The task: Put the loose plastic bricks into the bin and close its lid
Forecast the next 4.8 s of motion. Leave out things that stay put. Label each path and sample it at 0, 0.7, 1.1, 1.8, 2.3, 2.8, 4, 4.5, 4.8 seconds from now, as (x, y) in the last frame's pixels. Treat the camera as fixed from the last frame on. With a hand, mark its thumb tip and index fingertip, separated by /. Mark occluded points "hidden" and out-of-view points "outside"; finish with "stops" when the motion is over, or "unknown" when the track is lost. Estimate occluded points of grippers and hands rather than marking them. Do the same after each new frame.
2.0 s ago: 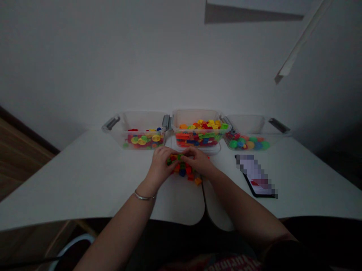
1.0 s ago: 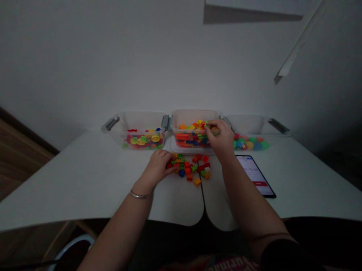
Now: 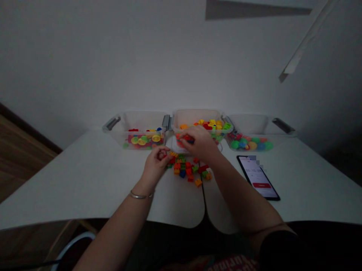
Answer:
long red brick: (171, 160) (174, 155) (189, 134) (203, 125) (200, 126) (204, 126) stops
small red brick: hidden hidden hidden hidden hidden (169, 159) (175, 149) (203, 122) (198, 125)
left hand: (173, 153)/(169, 152) (173, 150)/(168, 149) (169, 150)/(167, 151) (173, 161)/(172, 153) (172, 160)/(173, 156) (173, 159)/(173, 155) (172, 152)/(171, 147) (172, 158)/(169, 151) (169, 162)/(171, 151)
right hand: (181, 140)/(179, 140) (173, 161)/(170, 158) (192, 133)/(189, 133) (207, 125)/(204, 124) (197, 128)/(199, 120) (183, 138)/(180, 134) (176, 151)/(175, 149) (206, 125)/(202, 122) (204, 127)/(198, 126)

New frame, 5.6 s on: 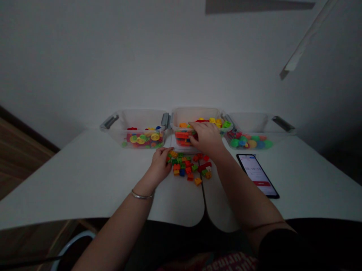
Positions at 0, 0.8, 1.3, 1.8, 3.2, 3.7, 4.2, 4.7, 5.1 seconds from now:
orange brick: hidden (170, 151) (175, 152) (177, 153) (210, 120) (207, 119) (204, 119) (201, 118) (201, 118)
left hand: (168, 163)/(172, 148) (172, 152)/(167, 141) (174, 153)/(168, 142) (176, 156)/(170, 142) (174, 158)/(170, 148) (171, 159)/(167, 146) (171, 159)/(170, 150) (172, 159)/(170, 150) (174, 155)/(170, 145)
right hand: (191, 135)/(189, 123) (183, 136)/(177, 132) (179, 155)/(171, 150) (180, 155)/(171, 152) (211, 122)/(205, 117) (198, 126)/(201, 120) (199, 134)/(204, 128) (195, 136)/(194, 125) (176, 153)/(172, 147)

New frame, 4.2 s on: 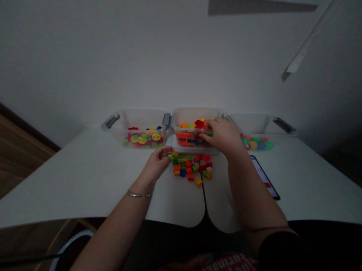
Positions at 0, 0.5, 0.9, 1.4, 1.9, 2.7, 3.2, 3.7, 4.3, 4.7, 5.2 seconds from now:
light green brick: (172, 157) (172, 157) (175, 155) (177, 153) (203, 123) (204, 125) hidden hidden hidden hidden hidden
small green brick: hidden hidden hidden hidden hidden (168, 157) (168, 159) (174, 154) (179, 156) (183, 142) (208, 119)
left hand: (173, 159)/(171, 150) (173, 159)/(171, 150) (175, 155)/(171, 144) (176, 153)/(172, 143) (174, 152)/(171, 146) (168, 160)/(170, 153) (168, 162)/(172, 157) (178, 154)/(171, 148) (180, 157)/(176, 146) (178, 155)/(176, 149) (178, 164)/(179, 157)
right hand: (201, 134)/(206, 128) (197, 136)/(196, 125) (178, 153)/(173, 147) (177, 156)/(171, 153) (202, 127)/(199, 123) (201, 128)/(199, 132) (199, 125)/(194, 122) (180, 151)/(171, 149) (177, 159)/(171, 157) (184, 145)/(179, 143) (210, 122)/(209, 120)

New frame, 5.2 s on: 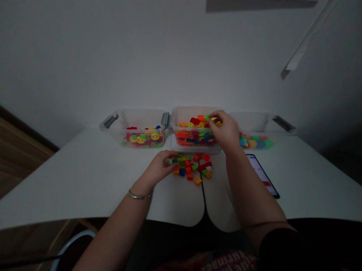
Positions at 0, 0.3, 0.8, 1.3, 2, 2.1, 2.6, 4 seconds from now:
small orange brick: (177, 167) (177, 167) (176, 166) (175, 157) (173, 153) (174, 151) (178, 142) (202, 124)
small yellow brick: (176, 172) (176, 172) (175, 169) hidden hidden hidden (176, 154) (172, 154)
left hand: (177, 163)/(179, 157) (180, 176)/(179, 159) (176, 172)/(178, 164) (178, 159)/(176, 153) (176, 154)/(173, 148) (175, 154)/(172, 147) (171, 155)/(173, 150) (170, 157)/(174, 151)
right hand: (210, 121)/(208, 118) (209, 122)/(207, 122) (207, 120)/(205, 118) (190, 130)/(185, 127) (173, 152)/(174, 151) (173, 151)/(176, 151) (177, 143)/(179, 139) (206, 121)/(203, 112)

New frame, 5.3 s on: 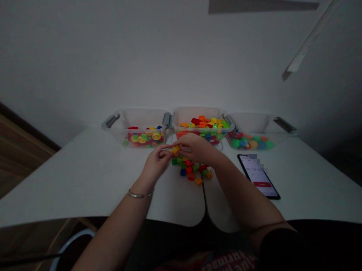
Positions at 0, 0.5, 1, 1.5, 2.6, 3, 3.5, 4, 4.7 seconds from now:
small yellow brick: (175, 150) (206, 116) (203, 123) hidden hidden hidden hidden hidden hidden
long yellow brick: hidden (173, 156) (173, 156) (172, 158) (176, 150) (176, 150) (190, 123) (197, 123) (202, 126)
left hand: (175, 153)/(172, 147) (171, 159)/(175, 152) (171, 160)/(174, 153) (166, 161)/(171, 154) (172, 153)/(169, 144) (172, 153)/(169, 144) (173, 157)/(173, 150) (172, 165)/(175, 155) (173, 164)/(175, 154)
right hand: (177, 151)/(172, 147) (206, 120)/(205, 118) (206, 123)/(205, 123) (206, 121)/(204, 115) (178, 152)/(174, 146) (180, 150)/(176, 147) (196, 127)/(193, 123) (202, 124)/(199, 120) (197, 124)/(194, 118)

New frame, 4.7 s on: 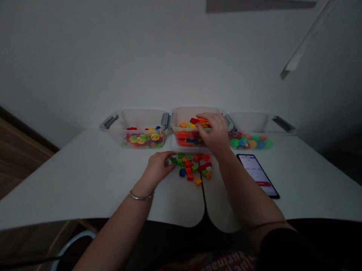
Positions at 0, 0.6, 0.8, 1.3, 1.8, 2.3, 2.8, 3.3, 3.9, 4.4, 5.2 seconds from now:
dark green brick: (174, 160) (174, 151) (174, 151) (177, 150) (214, 114) (209, 124) hidden hidden hidden hidden hidden
lime green brick: hidden hidden hidden hidden (177, 162) (177, 162) (173, 162) (174, 154) (178, 153) (178, 149) (217, 124)
left hand: (173, 164)/(175, 155) (175, 155)/(169, 144) (175, 155)/(168, 144) (175, 155)/(170, 145) (174, 164)/(178, 157) (172, 165)/(178, 161) (172, 166)/(176, 162) (175, 156)/(171, 147) (176, 155)/(173, 146) (171, 153)/(173, 146) (172, 165)/(179, 154)
right hand: (198, 124)/(195, 118) (176, 149)/(174, 145) (176, 152)/(173, 148) (181, 151)/(175, 149) (216, 117)/(215, 114) (212, 124)/(212, 123) (209, 120)/(209, 116) (180, 142)/(173, 138) (176, 157)/(169, 154) (177, 151)/(172, 149) (216, 124)/(214, 124)

